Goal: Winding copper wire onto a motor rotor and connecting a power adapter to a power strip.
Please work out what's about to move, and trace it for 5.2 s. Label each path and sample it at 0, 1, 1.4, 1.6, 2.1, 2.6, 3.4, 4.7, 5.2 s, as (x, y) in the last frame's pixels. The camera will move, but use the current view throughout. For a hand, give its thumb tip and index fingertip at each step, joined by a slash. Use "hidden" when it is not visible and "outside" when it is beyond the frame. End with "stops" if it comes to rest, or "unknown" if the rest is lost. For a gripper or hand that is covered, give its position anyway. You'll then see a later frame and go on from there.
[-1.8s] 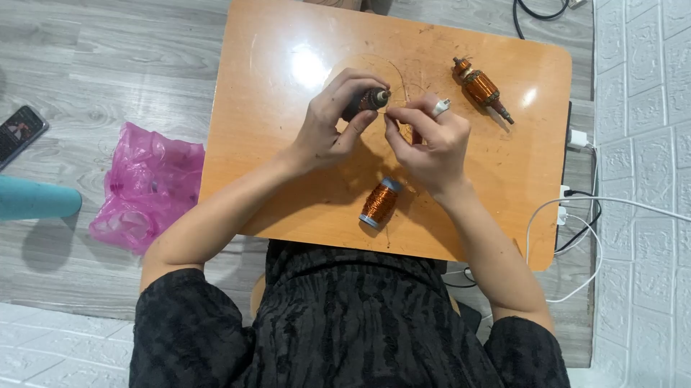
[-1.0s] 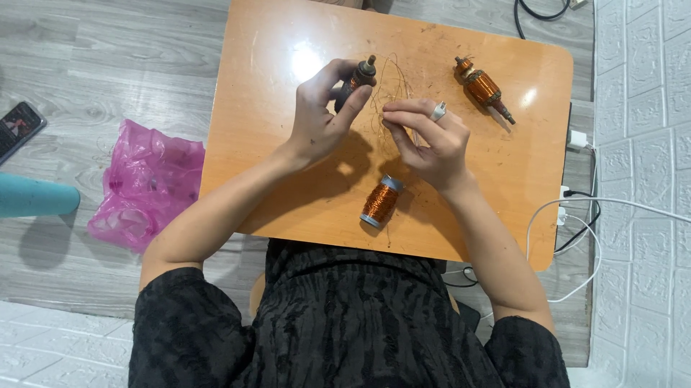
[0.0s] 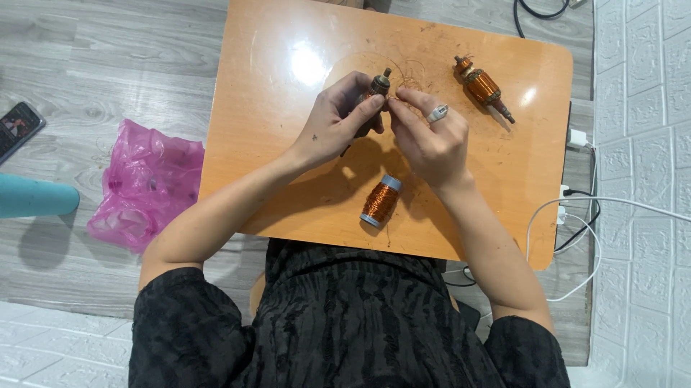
loose thin copper wire: (405, 86) (395, 92) (401, 91) (409, 90) (403, 80) (424, 60) (405, 93) (403, 107) (399, 106)
left hand: (381, 103)/(384, 97) (378, 99)/(373, 80) (382, 106)/(381, 93) (382, 107)/(382, 92) (367, 88)/(374, 79) (363, 83)/(375, 78) (363, 83)/(378, 77) (378, 100)/(387, 92) (367, 88)/(379, 79)
right hand: (395, 109)/(394, 99) (389, 112)/(386, 108) (388, 113)/(393, 108) (389, 115)/(393, 109) (383, 124)/(388, 126) (387, 134)/(390, 136) (388, 125)/(395, 119) (394, 120)/(407, 120) (392, 125)/(405, 118)

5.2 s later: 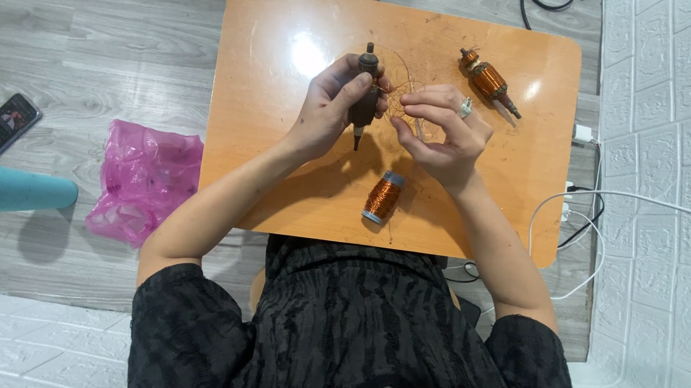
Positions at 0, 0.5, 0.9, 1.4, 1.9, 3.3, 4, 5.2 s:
loose thin copper wire: (399, 99) (407, 92) (410, 91) (400, 102) (396, 86) (406, 96) (407, 89) (421, 89)
left hand: (367, 81)/(379, 71) (371, 88)/(375, 71) (386, 115)/(384, 88) (378, 106)/(376, 80) (379, 98)/(378, 68) (382, 103)/(381, 76) (385, 113)/(387, 83) (386, 117)/(388, 90)
right hand: (393, 119)/(406, 111) (404, 105)/(403, 105) (407, 101)/(408, 99) (406, 104)/(406, 101) (405, 103)/(399, 100) (404, 96)/(408, 90) (415, 90)/(420, 88) (437, 90)/(453, 81)

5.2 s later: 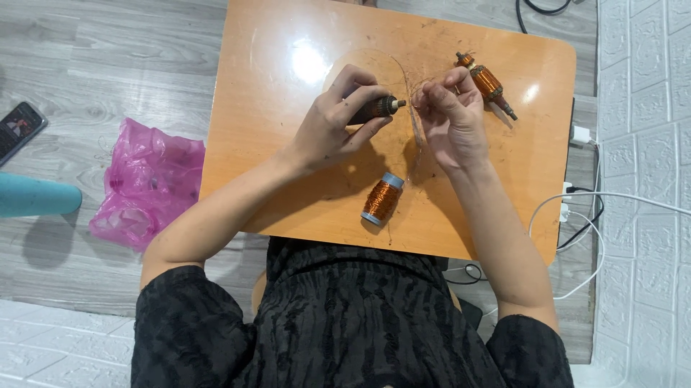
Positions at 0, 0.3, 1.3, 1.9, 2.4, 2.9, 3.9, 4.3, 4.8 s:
dark brown motor rotor: (364, 110) (362, 109) (358, 118) (362, 124) (371, 120) (404, 81) (425, 66) (428, 70) (423, 81)
loose thin copper wire: (419, 93) (417, 95) (417, 96) (410, 96) (408, 97) (407, 64) (389, 125) (377, 145) (374, 138)
left hand: (386, 120)/(387, 93) (385, 118)/(384, 90) (383, 116)/(390, 108) (383, 126)/(397, 123) (376, 109)/(374, 107) (330, 78)/(331, 75) (378, 106)/(371, 84) (394, 137)/(402, 109) (392, 117)/(400, 118)
right hand: (435, 93)/(450, 85) (427, 95)/(446, 86) (377, 130)/(383, 107) (383, 135)/(391, 115) (399, 131)/(403, 108) (438, 91)/(439, 75) (451, 90)/(455, 72) (453, 95)/(458, 75) (446, 102)/(450, 81)

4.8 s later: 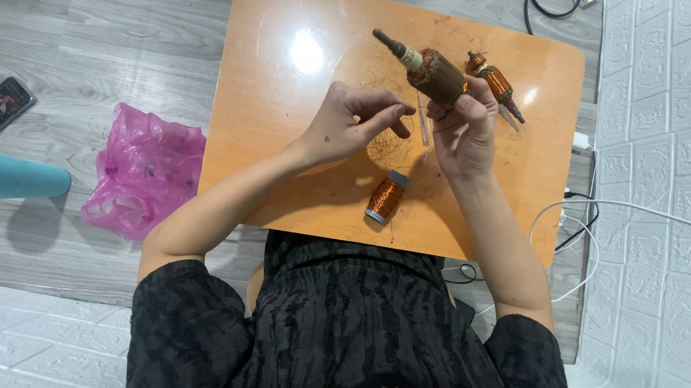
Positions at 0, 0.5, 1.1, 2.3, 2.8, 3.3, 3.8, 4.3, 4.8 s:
dark brown motor rotor: (436, 78) (435, 75) (454, 58) (431, 76) (440, 76) (444, 78) (428, 78) (392, 89) (381, 99)
loose thin copper wire: (384, 135) (390, 106) (389, 100) (388, 115) (381, 120) (390, 122) (341, 117) (351, 136) (345, 145)
left hand: (404, 114)/(412, 115) (408, 130)/(409, 121) (407, 132)/(394, 136) (404, 112)/(398, 112) (358, 57)/(369, 51) (384, 119)/(374, 123) (349, 55)/(369, 25) (384, 108)/(403, 70) (402, 111)/(407, 84)
right hand: (459, 101)/(465, 80) (461, 99)/(467, 80) (476, 89)/(486, 70) (457, 105)/(470, 83) (465, 102)/(477, 80) (472, 100)/(483, 79) (456, 96)/(468, 76) (408, 116)/(421, 95) (396, 122)/(407, 103)

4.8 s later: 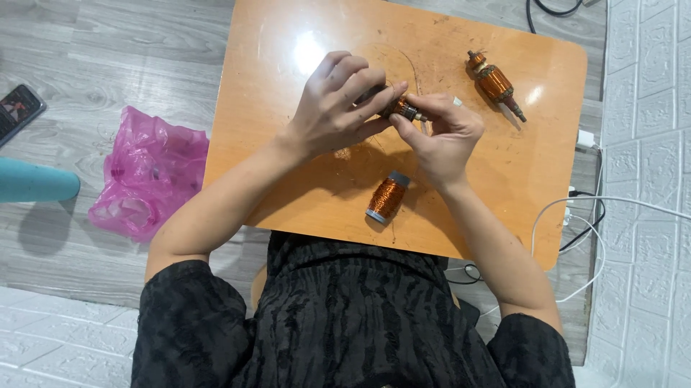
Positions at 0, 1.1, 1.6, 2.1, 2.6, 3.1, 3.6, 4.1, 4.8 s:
dark brown motor rotor: (380, 99) (379, 111) (376, 109) (374, 103) (361, 77) (355, 87) (338, 76) (308, 66) (328, 90)
loose thin copper wire: (345, 145) (359, 166) (376, 145) (378, 140) (377, 126) (372, 132) (362, 149) (386, 137) (380, 117)
left hand: (402, 110)/(406, 84) (390, 124)/(400, 102) (391, 119)/(397, 99) (380, 111)/(391, 97) (376, 87)/(379, 66) (383, 86)/(369, 66) (365, 72)/(350, 48) (332, 57)/(319, 32) (352, 87)/(338, 62)
right hand: (396, 122)/(407, 103) (402, 128)/(375, 102) (401, 108)/(396, 98) (398, 120)/(396, 112) (413, 117)/(413, 102) (383, 139)/(409, 59) (377, 152)/(373, 142) (386, 120)/(392, 103) (421, 117)/(419, 62)

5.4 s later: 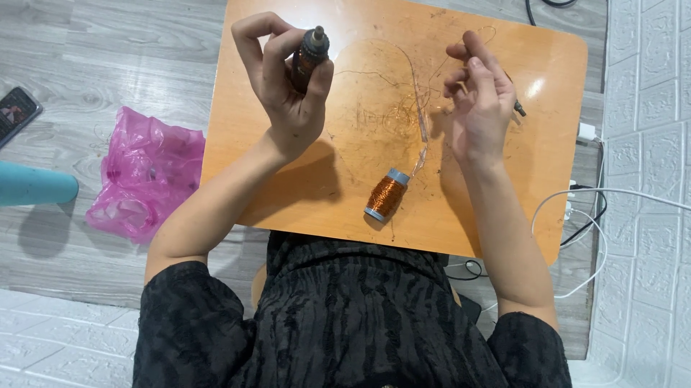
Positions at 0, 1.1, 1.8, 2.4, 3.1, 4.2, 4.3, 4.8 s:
dark brown motor rotor: (307, 65) (279, 34) (294, 41) (327, 62) (370, 106) (369, 114) (368, 114) (420, 70)
loose thin copper wire: (397, 106) (392, 105) (386, 104) (405, 116) (414, 123) (407, 132) (405, 129) (387, 85)
left hand: (328, 58)/(314, 32) (275, 11)/outside (309, 34)/(297, 17) (359, 57)/(343, 37) (393, 115)/(388, 88) (389, 134)/(386, 113) (388, 107)/(382, 107) (338, 46)/(334, 54)
right hand: (473, 63)/(470, 33) (462, 108)/(460, 77) (453, 115)/(455, 50) (444, 87)/(443, 58) (389, 121)/(411, 124) (394, 129)/(395, 105) (395, 128)/(397, 103) (452, 87)/(456, 64)

